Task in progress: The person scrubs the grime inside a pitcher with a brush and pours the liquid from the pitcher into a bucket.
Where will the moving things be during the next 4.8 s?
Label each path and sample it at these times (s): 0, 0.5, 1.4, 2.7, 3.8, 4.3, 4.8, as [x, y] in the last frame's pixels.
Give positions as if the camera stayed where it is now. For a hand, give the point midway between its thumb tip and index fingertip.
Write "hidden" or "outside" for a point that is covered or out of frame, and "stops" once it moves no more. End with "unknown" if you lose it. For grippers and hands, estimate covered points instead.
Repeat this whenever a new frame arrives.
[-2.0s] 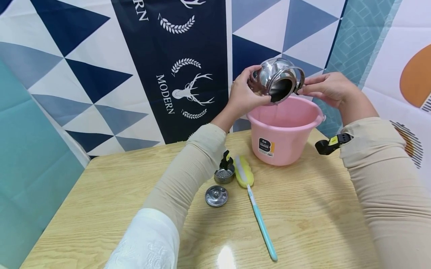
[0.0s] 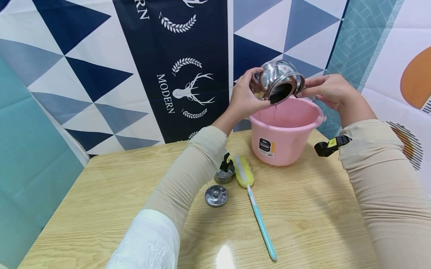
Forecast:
stainless steel teapot pitcher: [277, 81] [277, 80] [278, 79] [280, 76] [279, 74] stops

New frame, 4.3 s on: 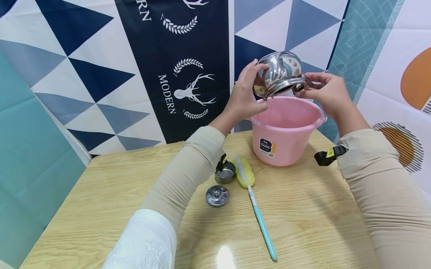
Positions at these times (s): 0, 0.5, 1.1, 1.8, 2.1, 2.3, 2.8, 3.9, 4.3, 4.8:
stainless steel teapot pitcher: [280, 73] [282, 73] [282, 74] [281, 81] [281, 83] [281, 83] [276, 85] [252, 95] [242, 111] [225, 133]
left hand: [276, 83] [276, 83] [273, 86] [271, 92] [270, 93] [270, 94] [269, 91] [243, 83] [230, 96] [214, 121]
right hand: [306, 84] [307, 83] [308, 84] [308, 88] [308, 90] [306, 92] [307, 91] [288, 94] [278, 105] [260, 124]

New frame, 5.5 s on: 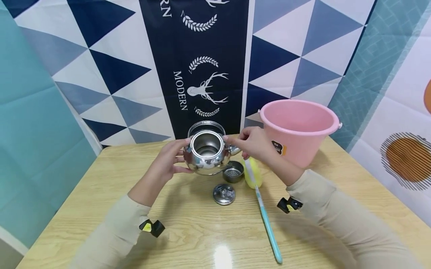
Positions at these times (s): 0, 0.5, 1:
stainless steel teapot pitcher: [207, 152] [194, 160] [186, 166]
left hand: [197, 141] [185, 149] [180, 155]
right hand: [240, 143] [224, 152] [216, 160]

